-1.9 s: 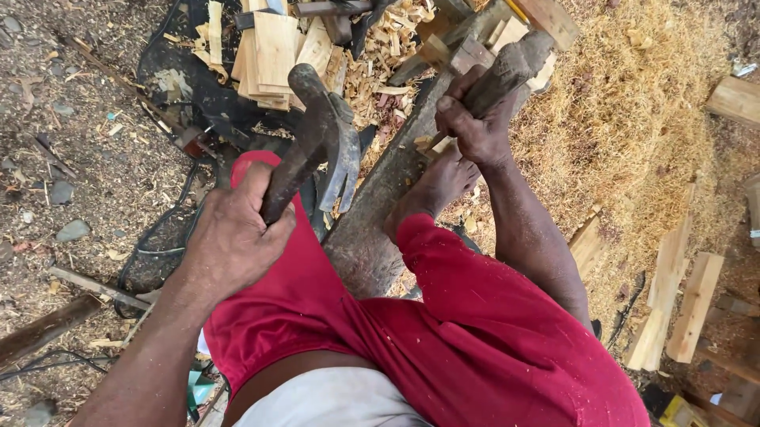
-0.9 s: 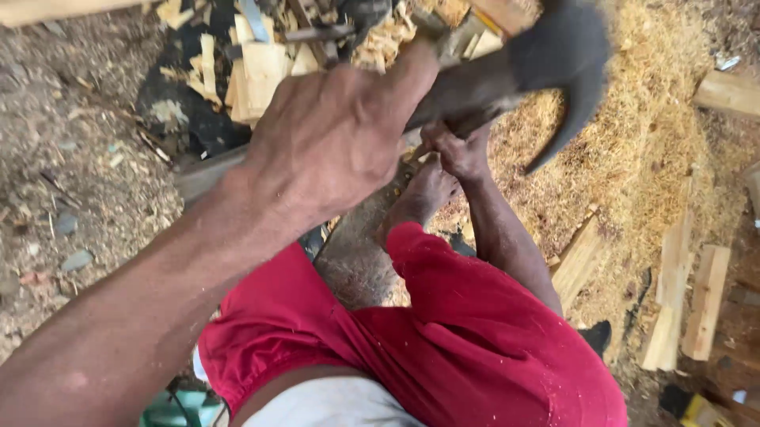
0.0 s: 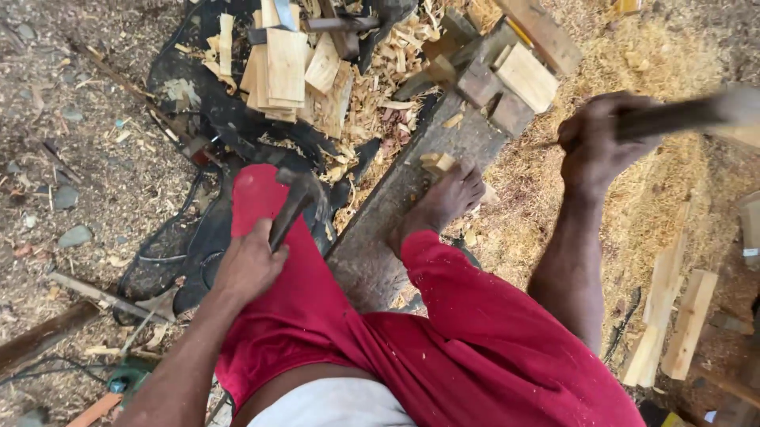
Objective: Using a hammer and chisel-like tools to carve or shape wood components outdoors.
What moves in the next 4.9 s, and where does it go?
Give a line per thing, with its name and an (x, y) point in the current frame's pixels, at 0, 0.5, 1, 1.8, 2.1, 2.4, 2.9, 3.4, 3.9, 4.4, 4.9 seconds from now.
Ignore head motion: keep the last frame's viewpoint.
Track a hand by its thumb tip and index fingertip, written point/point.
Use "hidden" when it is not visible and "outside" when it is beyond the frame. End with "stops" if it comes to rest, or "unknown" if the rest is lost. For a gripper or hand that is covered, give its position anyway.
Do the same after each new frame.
claw hammer: (289, 216) (274, 213) (271, 217) (275, 219) (276, 228) (278, 226) (284, 227) (291, 196) (283, 200) (276, 165) (258, 86)
wooden-handled chisel: (635, 123) (512, 187) (511, 186) (512, 191) (516, 185) (516, 186) (522, 202) (555, 76) (431, 78) (437, 77) (439, 79)
small wooden block with tenon: (451, 171) (463, 166) (471, 166) (473, 163) (473, 162) (472, 163) (468, 182) (452, 160) stops
left hand: (283, 247)/(268, 232) (282, 237)/(263, 226) (279, 238)/(264, 223) (286, 239)/(268, 233) (288, 243)/(270, 235) (289, 245)/(271, 233) (295, 245)/(275, 236) (310, 231)/(286, 220) (294, 238)/(272, 222) (287, 212)/(262, 187) (294, 104)/(266, 85)
right hand: (614, 97)/(608, 102) (483, 196)/(495, 171) (488, 180)/(496, 169) (490, 187)/(497, 172) (490, 185)/(498, 168) (492, 187)/(501, 169) (489, 211)/(498, 191) (512, 79)/(511, 104) (397, 100)/(421, 100) (403, 97)/(425, 97) (406, 99)/(425, 100)

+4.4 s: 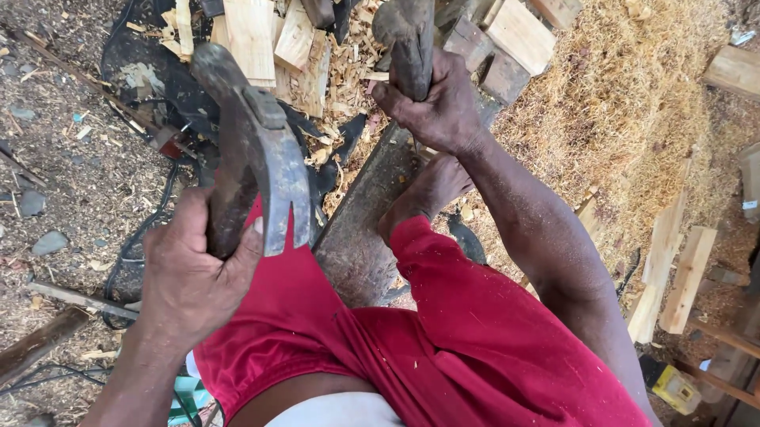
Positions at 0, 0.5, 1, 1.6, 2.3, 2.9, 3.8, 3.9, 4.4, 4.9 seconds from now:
claw hammer: (241, 178) (195, 103) (313, 97) (307, 162) (497, 159) (327, 150) (224, 201) (213, 210) (231, 212) (216, 223)
wooden-handled chisel: (411, 65) (413, 67) (449, 86) (491, 108) (549, 114) (608, 80) (521, 165) (528, 159) (476, 102) (517, 119)
small wooden block with tenon: (431, 159) (431, 159) (431, 159) (431, 159) (431, 159) (431, 159) (488, 137) (495, 138) (473, 144) (486, 135)
left hand: (259, 227)/(228, 204) (241, 120)/(204, 101) (281, 155)/(272, 128) (283, 209)/(270, 182) (431, 136)/(457, 135) (300, 191)/(295, 170) (234, 229)/(218, 211) (227, 234)/(209, 224) (243, 238)/(223, 231) (230, 249)/(209, 243)
right hand: (376, 91)/(399, 88) (379, 92)/(400, 92) (372, 107)/(387, 96) (443, 118)/(461, 112) (466, 133)/(476, 100) (642, 41)/(617, 62) (502, 148)/(502, 153) (505, 145)/(509, 147) (446, 109)/(455, 95) (501, 139)/(510, 128)

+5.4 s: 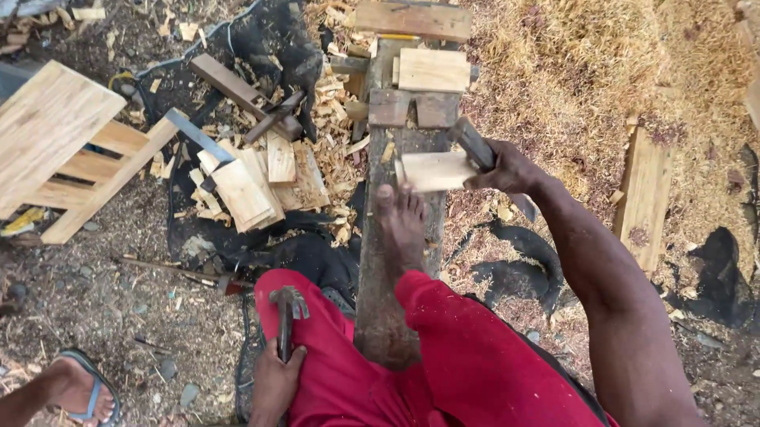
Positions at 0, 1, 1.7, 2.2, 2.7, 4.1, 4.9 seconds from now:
claw hammer: (285, 332) (290, 338) (285, 341) (289, 337) (284, 306) (341, 196) (246, 280)
wooden-handled chisel: (484, 158) (532, 115) (368, 147) (368, 146) (374, 156) hidden (342, 151)
small wooden block with tenon: (436, 171) (402, 211) hidden hidden hidden hidden hidden
left hand: (303, 348)/(290, 351) (307, 349)/(295, 344) (308, 353)/(294, 352) (314, 349)/(299, 353) (302, 327)/(287, 324) (301, 238)/(296, 217) (262, 309)/(247, 301)
right hand: (468, 188)/(468, 160) (499, 120)/(505, 141) (339, 171)/(366, 169) (339, 171)/(367, 170) (347, 175)/(371, 173) (365, 198)/(372, 128) (329, 188)/(353, 186)

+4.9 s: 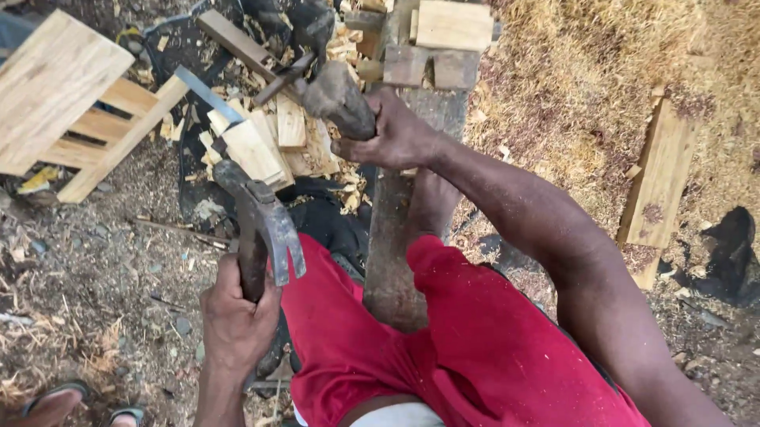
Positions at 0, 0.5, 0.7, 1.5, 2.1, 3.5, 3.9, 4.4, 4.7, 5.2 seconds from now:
claw hammer: (254, 249) (47, 248) (229, 169) (204, 251) (229, 261) (79, 155) (339, 164) (264, 243) (274, 252) (246, 236)
wooden-handled chisel: (350, 115) (296, 126) (301, 133) (404, 118) (386, 124) (383, 133) (386, 120) (390, 98) (351, 117) (353, 116)
left hand: (270, 278)/(255, 269) (89, 207)/(76, 200) (226, 211)/(215, 203) (238, 273)/(217, 264) (256, 285)/(233, 278) (262, 164)/(225, 150) (309, 211)/(299, 182) (282, 272)/(265, 264) (285, 282)/(269, 280) (261, 270)/(240, 262)
right hand: (337, 155)/(362, 153) (301, 156)/(314, 149) (308, 162)/(308, 149) (370, 147)/(389, 143) (360, 154)/(379, 143) (374, 157)/(385, 146) (377, 160)/(386, 103) (358, 134)/(376, 135) (329, 150)/(352, 146) (332, 151)/(349, 146)

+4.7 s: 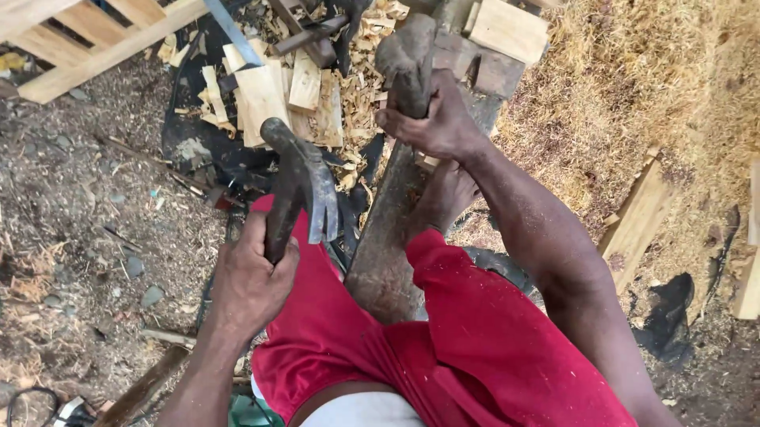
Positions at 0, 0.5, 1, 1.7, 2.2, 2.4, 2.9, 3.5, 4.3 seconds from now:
claw hammer: (287, 208) (274, 182) (204, 124) (333, 87) (283, 84) (323, 132) (282, 206) (285, 208) hidden
wooden-handled chisel: (411, 89) (416, 89) (411, 88) (405, 84) (402, 82) (423, 88) (490, 106) (464, 99) hidden
left hand: (292, 242)/(274, 236) (280, 224)/(260, 209) (219, 143)/(191, 122) (289, 115)/(283, 98) (286, 139)/(277, 121) (284, 176)/(277, 154) (283, 242)/(269, 228) (284, 248)/(271, 235) (413, 109)/(397, 83)
right hand: (377, 117)/(401, 119) (381, 118)/(399, 118) (378, 117)/(398, 117) (372, 110)/(383, 94) (383, 116)/(393, 87) (395, 140)/(403, 132) (448, 117)/(464, 113) (418, 118)/(438, 113) unknown

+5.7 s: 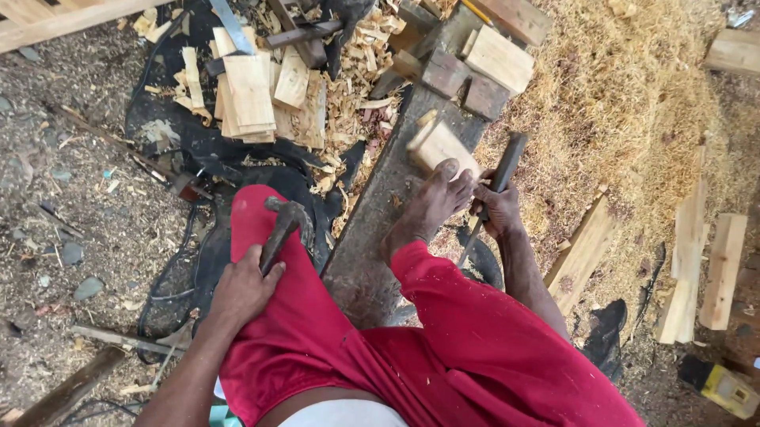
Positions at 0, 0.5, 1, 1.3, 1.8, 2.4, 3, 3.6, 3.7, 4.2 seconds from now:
claw hammer: (278, 240) (274, 243) (274, 241) (275, 236) (269, 241) (272, 243) (268, 241) (272, 241) (273, 241) (288, 223)
wooden-handled chisel: (494, 192) (496, 189) (493, 183) (494, 186) (494, 184) (494, 184) (484, 189) (479, 187) (480, 189) (590, 114)
small wooden block with tenon: (444, 151) (441, 153) (448, 158) (454, 157) (460, 150) (453, 155) (439, 170) (437, 175) (441, 173) (447, 164)
left hand: (283, 265)/(263, 260) (282, 266)/(262, 261) (284, 265)/(262, 260) (283, 264)/(261, 260) (281, 265)/(257, 257) (284, 264)/(261, 253) (280, 263)/(258, 253) (285, 264)/(263, 255) (285, 262)/(263, 255) (302, 249)/(279, 242)
right hand: (472, 184)/(477, 179) (470, 183)/(486, 174) (466, 194)/(473, 174) (469, 193)/(479, 174) (470, 186)/(480, 169) (473, 182)/(479, 169) (469, 183)/(469, 182) (462, 178)/(462, 179) (466, 174)/(467, 175) (543, 112)/(548, 126)

